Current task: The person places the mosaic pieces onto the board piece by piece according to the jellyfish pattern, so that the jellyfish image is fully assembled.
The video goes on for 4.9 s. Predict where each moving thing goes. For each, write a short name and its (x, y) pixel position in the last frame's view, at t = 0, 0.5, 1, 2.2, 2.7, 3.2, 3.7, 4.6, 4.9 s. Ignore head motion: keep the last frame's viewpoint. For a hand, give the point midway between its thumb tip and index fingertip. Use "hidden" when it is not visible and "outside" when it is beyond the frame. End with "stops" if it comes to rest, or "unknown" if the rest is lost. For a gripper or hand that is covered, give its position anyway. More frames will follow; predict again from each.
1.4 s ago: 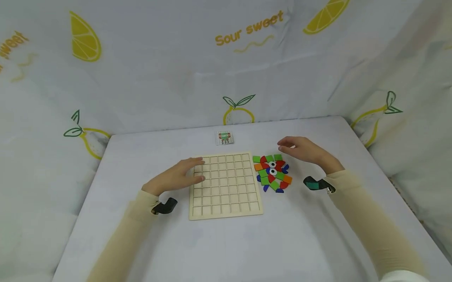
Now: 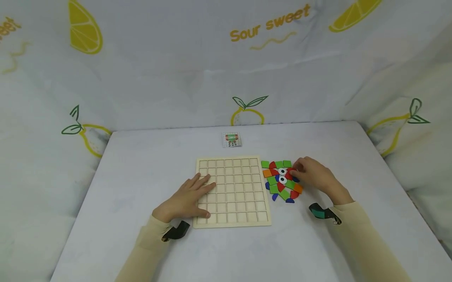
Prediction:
red quarter-circle mosaic piece: (290, 171) (292, 162) (279, 146) (254, 155) (249, 165) (246, 170) stops
right hand: (298, 173) (298, 161) (285, 147) (260, 154) (255, 164) (251, 168) (252, 170) (272, 155) (270, 162)

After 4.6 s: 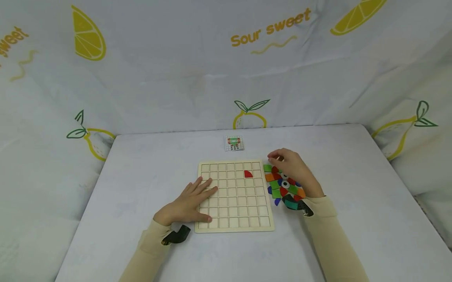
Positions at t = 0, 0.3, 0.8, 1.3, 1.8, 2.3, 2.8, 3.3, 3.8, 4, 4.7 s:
green square mosaic piece: (268, 168) (267, 168) (268, 167) (262, 160) (246, 162) (240, 171) (239, 175) stops
right hand: (274, 159) (272, 166) (273, 167) (269, 159) (252, 161) (245, 168) (244, 171) (243, 173) (248, 164) (261, 160) (291, 162)

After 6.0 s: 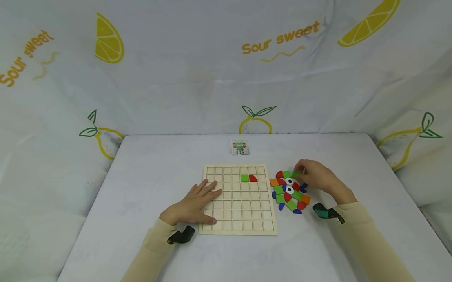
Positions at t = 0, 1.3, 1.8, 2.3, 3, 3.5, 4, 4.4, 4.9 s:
green square mosaic piece: (295, 173) (259, 159) (244, 162) (239, 166) (236, 177) stops
right hand: (301, 176) (266, 158) (250, 160) (243, 166) (240, 174) (240, 176) (240, 176) (242, 172) (262, 169)

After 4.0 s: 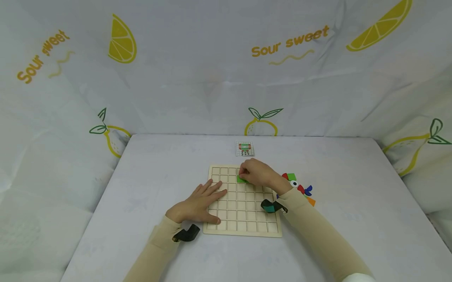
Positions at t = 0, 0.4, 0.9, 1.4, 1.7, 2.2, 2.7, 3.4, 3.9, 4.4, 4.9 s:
green square mosaic piece: (291, 176) (291, 176) (291, 176) (291, 176) (291, 176) (291, 176) (291, 176) (290, 171) (276, 162) (259, 160) (243, 164)
right hand: (245, 178) (247, 173) (267, 171) (286, 169) (291, 169) (296, 173) (297, 176) (297, 172) (284, 162) (267, 159) (250, 164)

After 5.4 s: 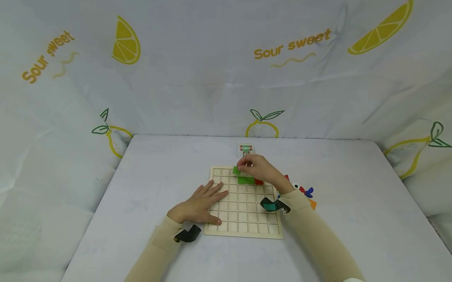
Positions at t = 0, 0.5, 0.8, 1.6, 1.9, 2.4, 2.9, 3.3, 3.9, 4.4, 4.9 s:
green square mosaic piece: (237, 170) (234, 176) (234, 179) stops
right hand: (242, 169) (239, 173) (239, 176) (238, 178) (238, 178) (238, 178) (249, 168) (267, 165) (286, 170) (291, 176) (291, 179)

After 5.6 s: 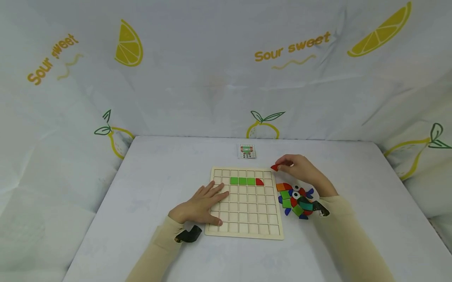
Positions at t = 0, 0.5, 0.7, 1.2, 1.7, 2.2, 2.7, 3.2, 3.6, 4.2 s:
red quarter-circle mosaic piece: (275, 167) (255, 162) (248, 163) (235, 168) (227, 174) (226, 179) stops
right hand: (283, 167) (263, 163) (257, 164) (243, 166) (234, 171) (232, 175) (232, 178) (232, 179) (233, 176) (246, 168)

